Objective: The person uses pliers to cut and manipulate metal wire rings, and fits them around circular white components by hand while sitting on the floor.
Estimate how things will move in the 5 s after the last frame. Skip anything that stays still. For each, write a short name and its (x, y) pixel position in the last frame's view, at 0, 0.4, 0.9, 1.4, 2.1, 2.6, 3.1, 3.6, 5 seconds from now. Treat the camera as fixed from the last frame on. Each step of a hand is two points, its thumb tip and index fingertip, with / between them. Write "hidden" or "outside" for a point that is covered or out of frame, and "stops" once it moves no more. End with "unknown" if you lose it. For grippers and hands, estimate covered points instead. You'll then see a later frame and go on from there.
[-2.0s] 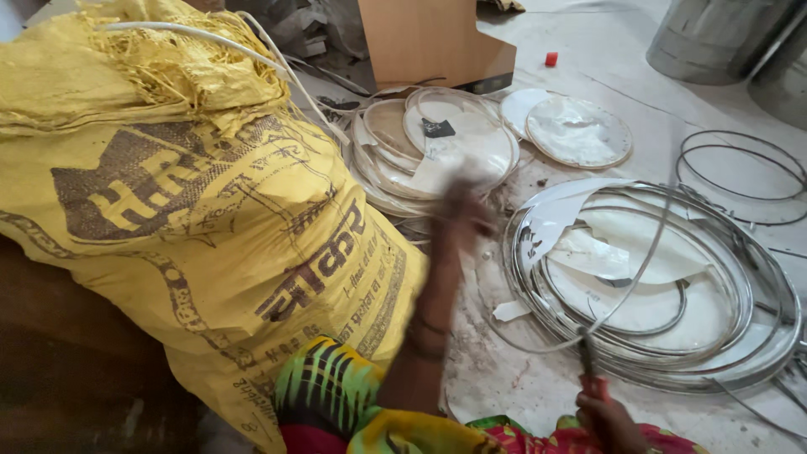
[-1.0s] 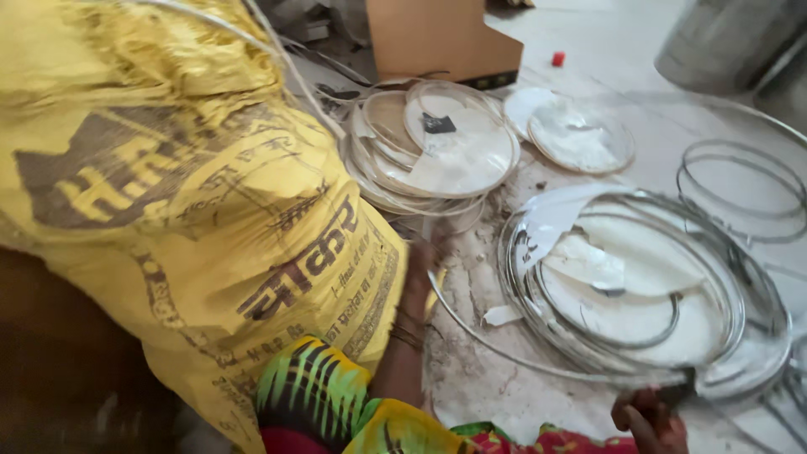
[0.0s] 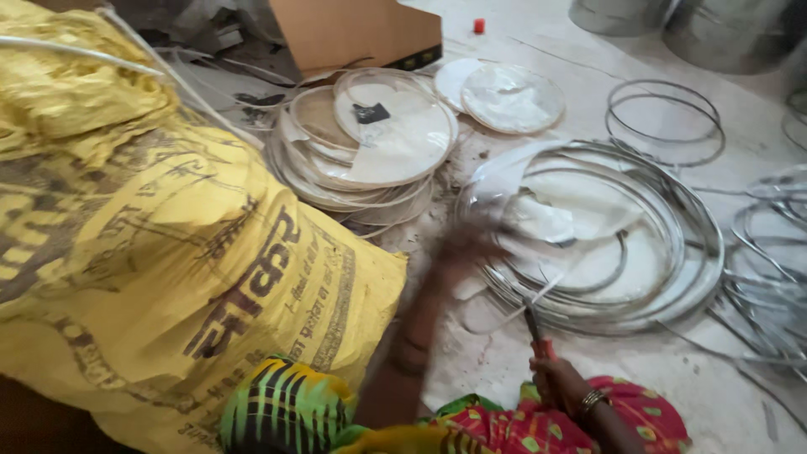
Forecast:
red-handled pliers: (538, 340) (603, 276) (604, 307) (559, 314) (501, 328) (627, 284) (663, 340) hidden (587, 335)
large metal wire ring: (542, 284) (560, 230) (613, 235) (431, 147) (574, 264) (553, 188) (631, 236) (573, 263) (480, 297)
left hand: (438, 191)/(450, 190) (439, 284)/(447, 290) (470, 276)/(478, 275) (323, 201)/(306, 172) (610, 322)/(628, 290) (432, 280)/(437, 279) (459, 280)/(461, 276) (547, 333)/(565, 338) (483, 348)/(474, 354)
right hand: (532, 359)/(533, 366) (568, 311)/(572, 295) (570, 322)/(582, 316) (547, 337)/(551, 341) (510, 368)/(516, 374) (589, 321)/(591, 303) (615, 355)/(625, 354) (515, 350)/(520, 350) (633, 372)/(611, 324)

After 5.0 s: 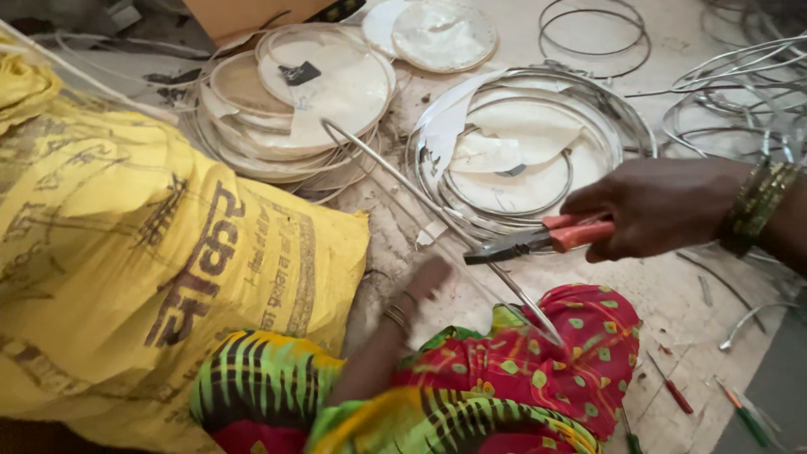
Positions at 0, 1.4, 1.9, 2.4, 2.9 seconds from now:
red-handled pliers: (545, 237) (552, 188) (519, 88) (481, 94) (542, 134)
large metal wire ring: (448, 233) (426, 215) (415, 173) (411, 187) (433, 198)
left hand: (457, 280)/(450, 288) (430, 196)/(432, 186) (435, 91)/(424, 102) (425, 78)/(413, 87) (446, 130)/(423, 138)
right hand: (588, 260)/(566, 224) (564, 201)/(599, 148) (519, 104)/(561, 52) (503, 120)/(504, 78) (603, 171)/(562, 108)

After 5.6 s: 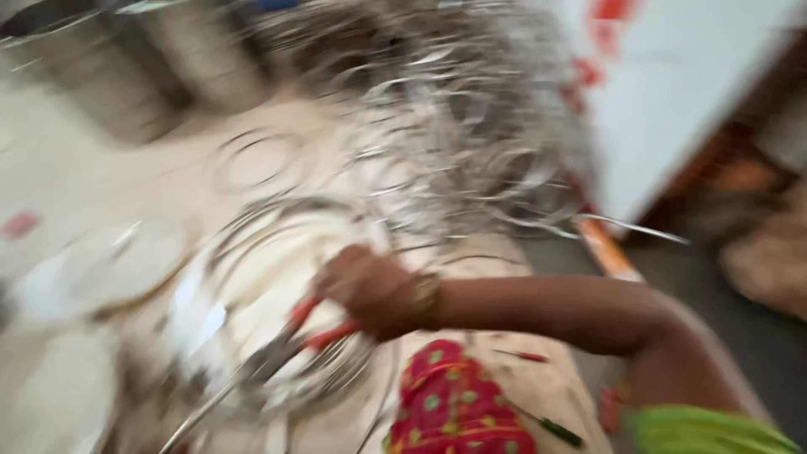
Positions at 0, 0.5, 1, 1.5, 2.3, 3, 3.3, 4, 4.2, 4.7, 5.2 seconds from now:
red-handled pliers: (296, 338) (271, 348) (281, 328) (288, 328) (300, 369) (274, 347) (272, 342) (262, 349) (272, 352) (290, 366) (315, 373)
large metal wire ring: (277, 422) outside outside outside outside outside outside outside outside outside outside
left hand: (207, 411)/(184, 436) (181, 438)/outside (187, 441)/outside (188, 449)/outside outside outside outside outside outside outside outside
right hand: (316, 355)/(310, 321) (295, 345)/(273, 304) (317, 303)/(300, 285) (327, 293)/(303, 274) (364, 356)/(341, 342) (330, 342)/(276, 307) (311, 337)/(276, 310) (328, 342)/(241, 316) (348, 347)/(261, 328) (355, 362)/(280, 330) (354, 355)/(342, 363)

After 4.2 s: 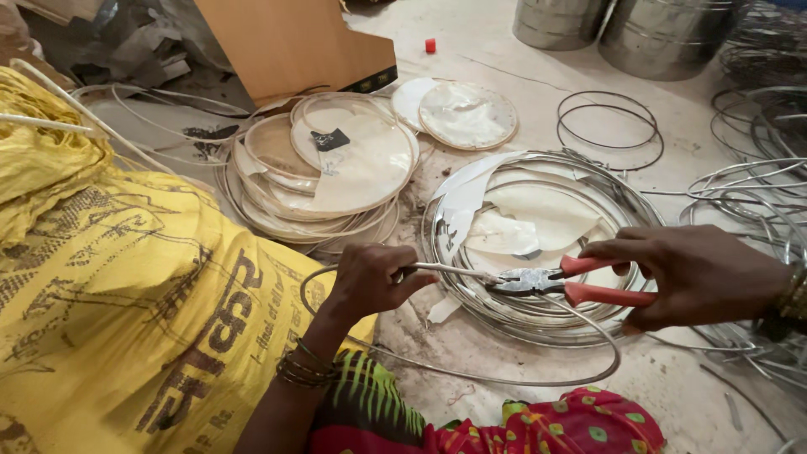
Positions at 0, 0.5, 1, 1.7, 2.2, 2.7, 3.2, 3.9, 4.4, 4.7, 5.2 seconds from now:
red-handled pliers: (565, 280) (559, 300) (556, 323) (553, 249) (559, 263) (552, 259) (569, 281) (569, 297) (557, 310) (563, 296) (524, 328)
large metal wire ring: (460, 323) (462, 325) (458, 330) (445, 304) (444, 315) (435, 308) (447, 318) (454, 324) (464, 325) (476, 317) (451, 327)
left hand: (437, 280)/(403, 276) (429, 286)/(387, 283) (433, 292)/(392, 283) (448, 235)/(416, 246) (437, 255)/(405, 261) (445, 247)/(412, 260) (443, 265)/(409, 270) (444, 280)/(408, 279) (431, 287)/(394, 287) (440, 280)/(400, 279) (425, 283)/(397, 274)
right hand: (624, 342)/(573, 258) (614, 356)/(576, 273) (613, 351)/(572, 340) (580, 282)/(587, 227) (607, 296)/(585, 248) (603, 291)/(592, 249) (639, 311)/(565, 275) (623, 338)/(582, 315) (632, 366)/(572, 323) (637, 354)/(576, 310) (587, 350)/(555, 359)

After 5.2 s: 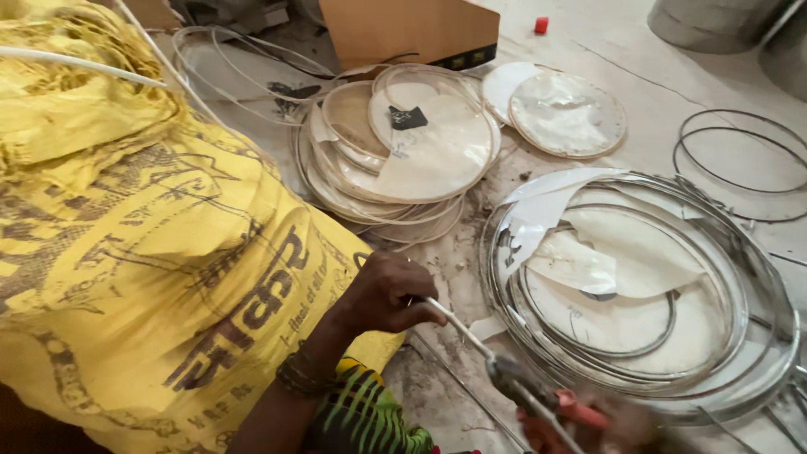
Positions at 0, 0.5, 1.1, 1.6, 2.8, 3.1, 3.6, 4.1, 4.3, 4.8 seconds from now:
red-handled pliers: (552, 400) (562, 390) (581, 405) (598, 407) outside outside outside outside stops
large metal wire ring: (467, 378) (469, 395) (468, 422) (477, 410) (465, 328) (458, 331) (467, 342) (477, 354) (482, 360) (484, 363)
green-handled screwdriver: hidden hidden hidden hidden outside outside outside outside outside (577, 404)
left hand: (448, 327)/(422, 307) (447, 330)/(427, 312) (445, 330)/(425, 308) (460, 320)/(436, 302) (452, 257)/(419, 255) (405, 259)/(386, 252) unknown
right hand: outside/(579, 448) (609, 450)/(572, 431) outside/(574, 421) outside/(618, 426) outside outside outside outside outside (562, 407)/(575, 392)

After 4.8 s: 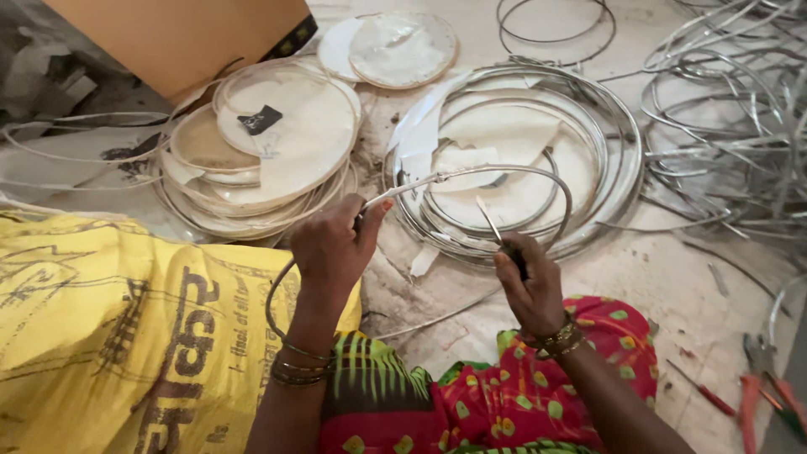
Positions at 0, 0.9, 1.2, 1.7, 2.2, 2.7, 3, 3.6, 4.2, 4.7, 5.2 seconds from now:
large metal wire ring: (419, 255) (425, 238) (433, 231) (459, 221) (413, 268) (417, 266) (416, 256) (398, 275) (391, 278) (383, 280) (375, 294)
green-handled screwdriver: (502, 242) (457, 205) (450, 193) (467, 199) (459, 223) (445, 213) (443, 212) (458, 193) (422, 163) (434, 204) (371, 194)
left hand: (389, 202)/(358, 225) (380, 184)/(353, 209) (385, 184)/(364, 204) (397, 206)/(386, 217) (401, 226)/(389, 219) (407, 226)/(387, 200) (413, 223)/(389, 199) (395, 229)/(375, 215) (386, 231)/(372, 226) (365, 222)/(355, 231) (383, 234)/(370, 248)
right hand: (498, 256)/(503, 239) (454, 217)/(460, 202) (447, 208)/(445, 197) (480, 211)/(453, 211) (464, 237)/(458, 219) (450, 224)/(439, 219) (453, 219)/(433, 231) (456, 201)/(453, 191) (432, 166)/(457, 168) (451, 227)/(431, 184) (411, 145)/(390, 145)

